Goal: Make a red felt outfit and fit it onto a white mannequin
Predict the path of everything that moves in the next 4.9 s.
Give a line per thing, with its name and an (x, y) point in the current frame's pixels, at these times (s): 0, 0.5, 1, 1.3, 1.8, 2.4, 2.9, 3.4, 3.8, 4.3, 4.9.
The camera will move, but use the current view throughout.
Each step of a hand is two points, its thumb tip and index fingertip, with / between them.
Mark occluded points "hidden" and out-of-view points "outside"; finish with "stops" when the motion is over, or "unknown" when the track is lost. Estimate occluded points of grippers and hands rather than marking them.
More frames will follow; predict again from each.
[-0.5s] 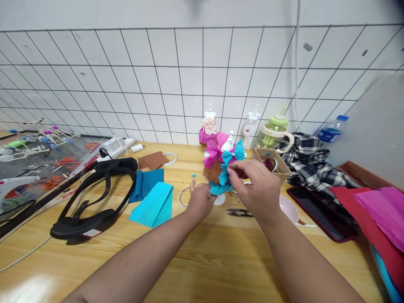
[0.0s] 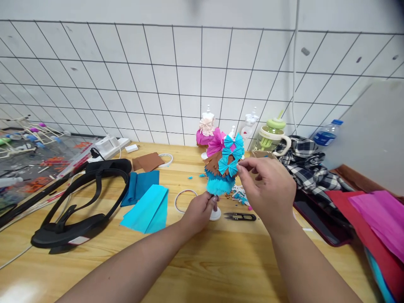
mannequin in blue, brown and pink paper dress: (224, 166) (230, 169) (230, 169) (232, 169) (233, 170) (219, 164) (241, 180) (249, 187) (250, 190) (232, 171) (218, 171)
tiny rhinestone: (238, 166) (244, 164) (245, 163) (246, 163) hidden hidden hidden hidden hidden hidden hidden
left hand: (215, 198)/(217, 208) (217, 204)/(218, 214) (216, 205)/(217, 216) (215, 206)/(217, 215) (214, 204)/(215, 211) (211, 198)/(212, 205) (209, 193)/(207, 197) (210, 194)/(211, 193) (207, 192)/(210, 191) (208, 192)/(209, 199) (208, 197)/(212, 199)
right hand: (241, 167)/(239, 168) (248, 164)/(246, 165) (250, 164)/(247, 165) (251, 165)/(248, 165) (254, 164)/(250, 163) (261, 163)/(256, 157) (282, 164)/(290, 141) (263, 175)/(272, 157) (265, 182)/(269, 152) (295, 177)/(297, 170) (282, 223)/(278, 224)

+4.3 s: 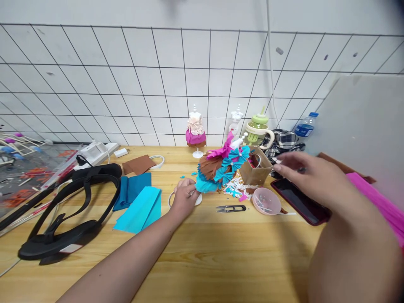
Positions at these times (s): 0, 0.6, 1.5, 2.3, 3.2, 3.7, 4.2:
mannequin in blue, brown and pink paper dress: (220, 167) (207, 167) stops
thin white tape roll: (177, 199) (177, 199) (208, 211) (204, 212) (200, 216) (207, 219) (204, 219)
left hand: (199, 189)/(201, 195) (201, 193)/(205, 195) (202, 220)/(203, 224) (204, 230)/(216, 226) (206, 228)/(207, 233) (207, 224)/(210, 227) (204, 219)/(199, 231)
right hand: (274, 167)/(277, 160) (269, 210)/(266, 212) (228, 220)/(221, 200) (211, 228)/(210, 208) (214, 220)/(209, 217) (212, 219)/(206, 210) (216, 217)/(212, 222)

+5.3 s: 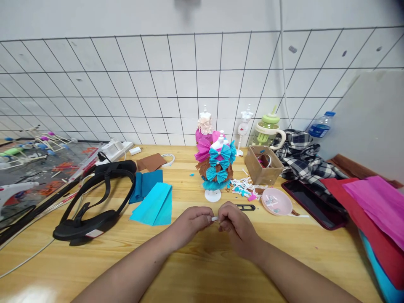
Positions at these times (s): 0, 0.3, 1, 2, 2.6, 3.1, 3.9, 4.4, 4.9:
thin white tape roll: (211, 219) (187, 189) (188, 195) stops
short strip of white tape: hidden (225, 208) (217, 214) (220, 209) (213, 210) (213, 211) (214, 214) (216, 216) (225, 207)
left hand: (214, 219)/(208, 228) (190, 191)/(191, 198) (217, 215)/(216, 218) (220, 216)/(224, 212) (213, 210)/(215, 214) (212, 209)/(216, 214) (210, 213)/(213, 219) (214, 217)/(217, 222) (212, 215)/(217, 219)
right hand: (223, 222)/(223, 227) (229, 209)/(229, 212) (218, 214)/(222, 216) (225, 210)/(222, 211) (220, 216)/(213, 211) (223, 215)/(218, 211) (219, 214)/(215, 214) (220, 216)/(218, 217) (228, 205)/(231, 206)

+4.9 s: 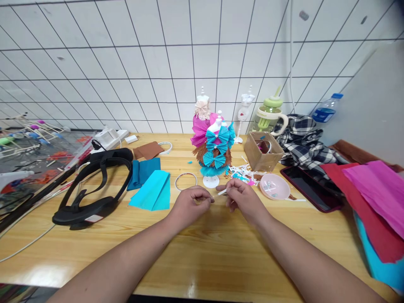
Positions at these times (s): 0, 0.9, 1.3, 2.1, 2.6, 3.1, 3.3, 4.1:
right hand: (225, 190)/(228, 191) (223, 193)/(219, 189) (219, 198)/(218, 200) (219, 199)/(215, 200) (249, 188)/(243, 191) (270, 192)/(272, 197) (269, 192)/(271, 196) (235, 189)/(233, 192)

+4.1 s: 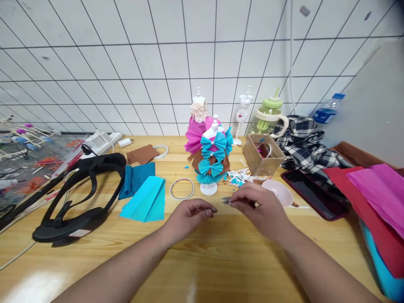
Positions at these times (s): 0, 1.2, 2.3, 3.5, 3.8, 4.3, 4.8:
tiny rhinestone: (230, 202) (215, 213) (212, 212) (212, 168) stops
left hand: (214, 213)/(216, 213) (214, 212)/(215, 215) (214, 214)/(214, 214) (208, 213)/(211, 193) stops
right hand: (234, 200)/(232, 203) (218, 212)/(216, 213) (217, 212)/(211, 212) (216, 173)/(213, 167) stops

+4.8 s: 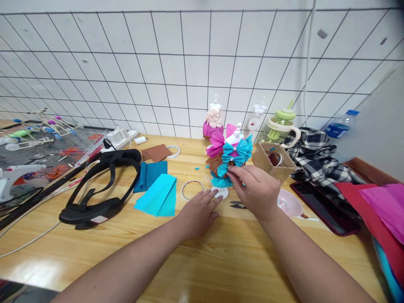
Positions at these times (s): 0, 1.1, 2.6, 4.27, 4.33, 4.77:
mannequin in blue, brown and pink paper dress: (227, 158) (220, 164) (188, 126) (191, 123) stops
bare white mannequin: (256, 122) (256, 122) (256, 122) hidden (252, 128) (244, 135)
left hand: (217, 214)/(223, 197) (214, 189)/(212, 194) (190, 144)/(189, 148) (203, 206)/(206, 188) stops
right hand: (231, 174)/(229, 169) (237, 197)/(231, 200) (223, 208)/(220, 209) unknown

